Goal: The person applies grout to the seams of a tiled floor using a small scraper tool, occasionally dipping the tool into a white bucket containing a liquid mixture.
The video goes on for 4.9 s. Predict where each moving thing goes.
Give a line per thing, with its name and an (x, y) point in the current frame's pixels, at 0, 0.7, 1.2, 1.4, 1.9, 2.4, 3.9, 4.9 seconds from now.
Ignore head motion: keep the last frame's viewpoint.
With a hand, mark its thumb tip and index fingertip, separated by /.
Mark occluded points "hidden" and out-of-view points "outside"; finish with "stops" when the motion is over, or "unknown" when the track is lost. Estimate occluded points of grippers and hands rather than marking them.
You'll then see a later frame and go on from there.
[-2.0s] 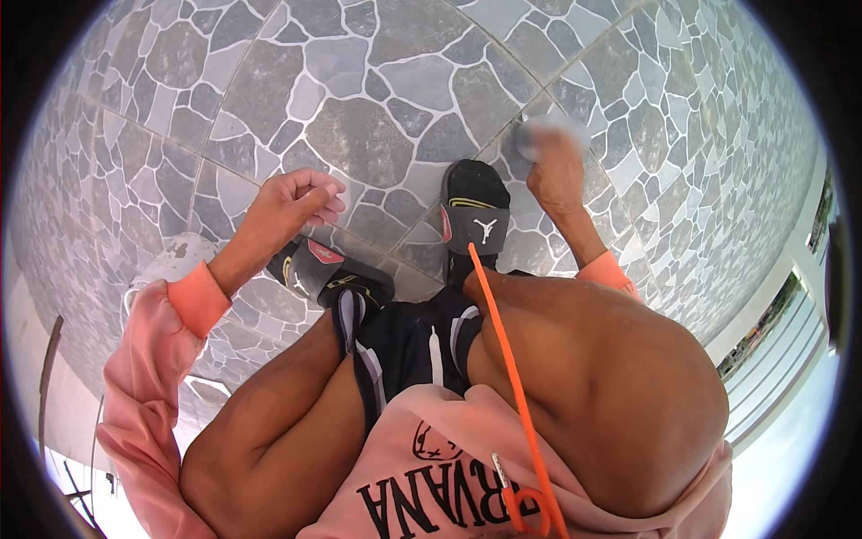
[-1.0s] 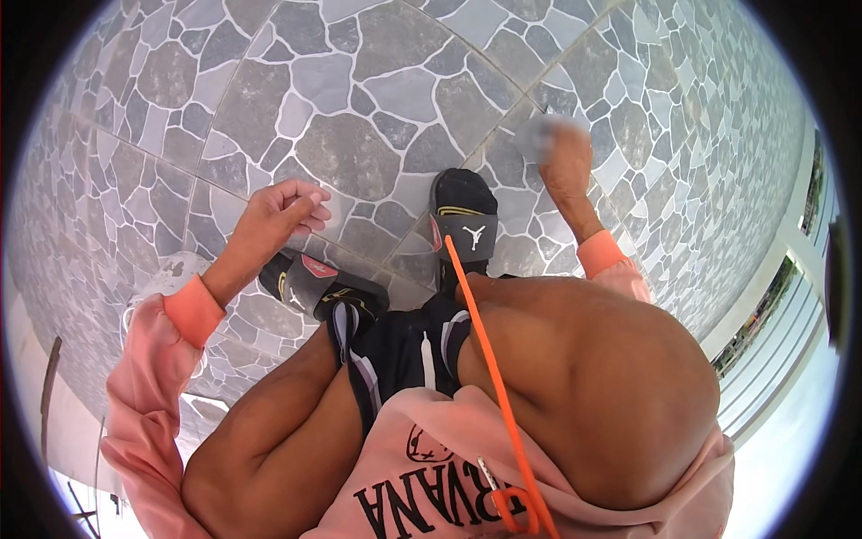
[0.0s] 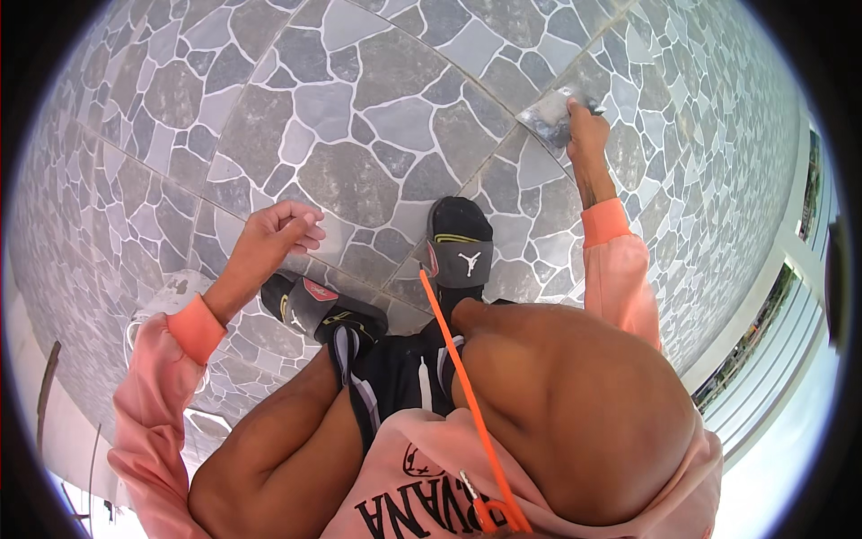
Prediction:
small metal scraper: (555, 116) (589, 83) (535, 92) (525, 80) (521, 84) (528, 95) (548, 113) (568, 124)
left hand: (314, 215)/(324, 219) (320, 227)/(329, 229) (316, 232)/(325, 235) stops
right hand: (573, 95)/(576, 103) (589, 64)/(593, 71) (518, 86)/(530, 76) (504, 74)/(517, 65) (501, 75)/(517, 66) (512, 85)/(527, 78) (526, 100)/(523, 86) (542, 112)/(545, 106)

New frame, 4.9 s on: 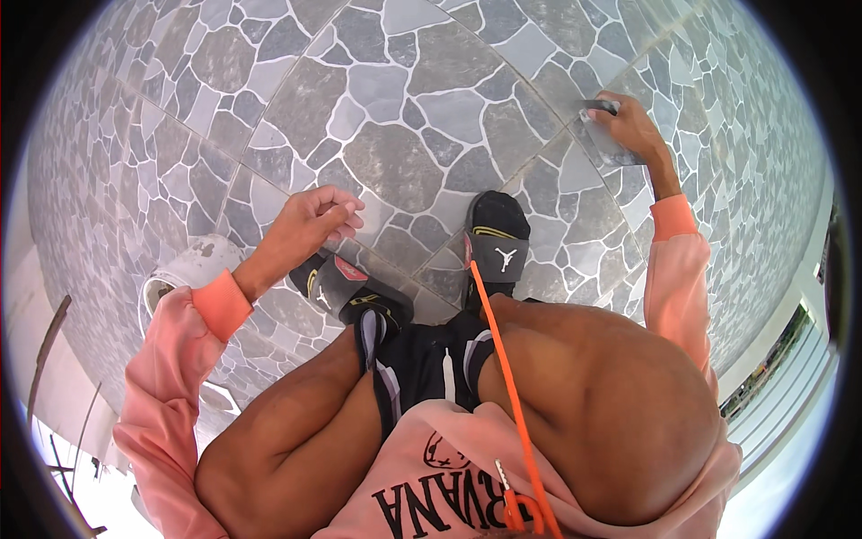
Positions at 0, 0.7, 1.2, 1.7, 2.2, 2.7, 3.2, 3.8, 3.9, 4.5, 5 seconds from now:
small metal scraper: (606, 133) (522, 141) (537, 121) (546, 103) (520, 89) (503, 81) (486, 87) (496, 54) (502, 52) (556, 80) (547, 91)
left hand: (349, 205)/(359, 209) (349, 205)/(360, 209) (348, 201)/(359, 206) (348, 198)/(359, 202) (350, 196)/(360, 201) (351, 197)/(361, 203) (352, 196)/(363, 203) (355, 203)/(365, 206) (354, 202)/(364, 205) (350, 216)/(357, 219) (531, 173)/(532, 183)
right hand: (583, 119)/(586, 114) (540, 151)/(540, 145) (549, 144)/(546, 135) (545, 126)/(541, 117) (525, 110)/(522, 100) (511, 103)/(512, 97) (501, 92)/(504, 87) (503, 76)/(505, 67) (514, 61)/(515, 54) (539, 60)/(543, 47) (553, 87)/(551, 77)

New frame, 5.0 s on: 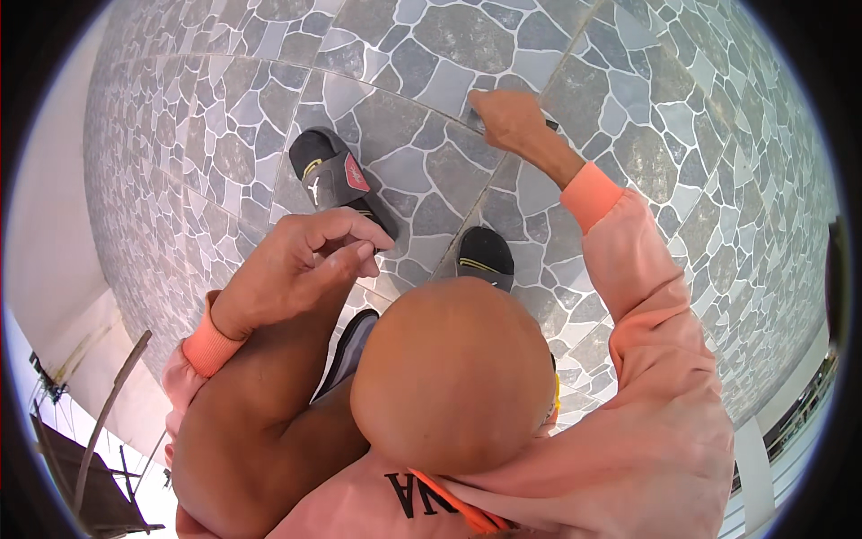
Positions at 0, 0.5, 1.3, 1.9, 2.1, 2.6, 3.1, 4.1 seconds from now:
small metal scraper: (482, 119) (526, 122) (609, 306) (670, 257) (683, 238) (681, 184) (692, 135) (721, 127)
left hand: (367, 249)/(385, 250) (484, 235)/(494, 235) (428, 162)/(429, 167) (415, 139)/(416, 150) (415, 140)/(417, 151) (416, 143)/(418, 155) (457, 98)/(463, 104) (558, 36)/(575, 27)
right hand: (485, 113)/(482, 103) (541, 135)/(535, 122) (632, 303)/(625, 304) (677, 230)/(674, 243) (686, 214)/(682, 225) (687, 161)/(690, 179) (701, 141)/(698, 126) (723, 133)/(717, 117)

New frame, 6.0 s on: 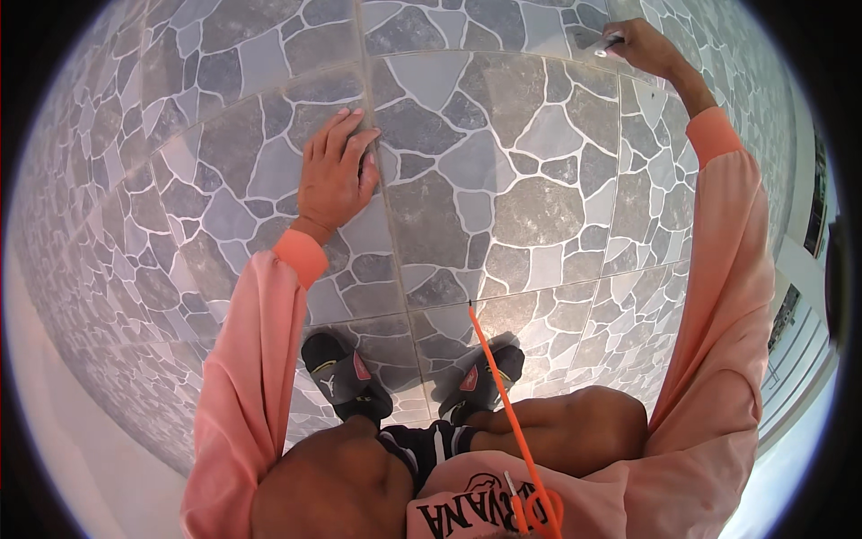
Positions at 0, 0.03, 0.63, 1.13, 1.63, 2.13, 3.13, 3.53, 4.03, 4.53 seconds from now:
small metal scraper: (610, 44) (613, 37) (624, 38) (601, 54) (623, 51) (599, 58) (442, 18) (440, 18) (441, 38) (452, 75)
right hand: (607, 53)/(603, 43) (606, 52)/(602, 42) (616, 46)/(614, 37) (609, 51)/(607, 45) (615, 52)/(614, 45) (605, 60)/(605, 53) (440, 14)/(441, 7) (439, 19)/(441, 9) (446, 38)/(441, 30) (473, 82)/(442, 69)

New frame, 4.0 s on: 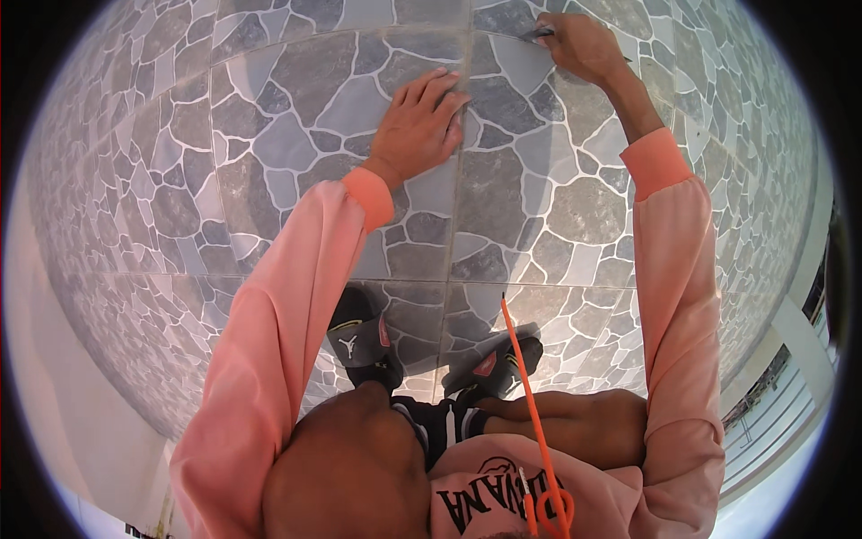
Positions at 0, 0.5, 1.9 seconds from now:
small metal scraper: (541, 35) (545, 70) (543, 125)
left hand: (454, 117)/(468, 97) (464, 202)/(482, 177) (451, 210)/(471, 189)
right hand: (547, 36)/(543, 29) (562, 81)/(537, 61) (547, 131)/(542, 121)

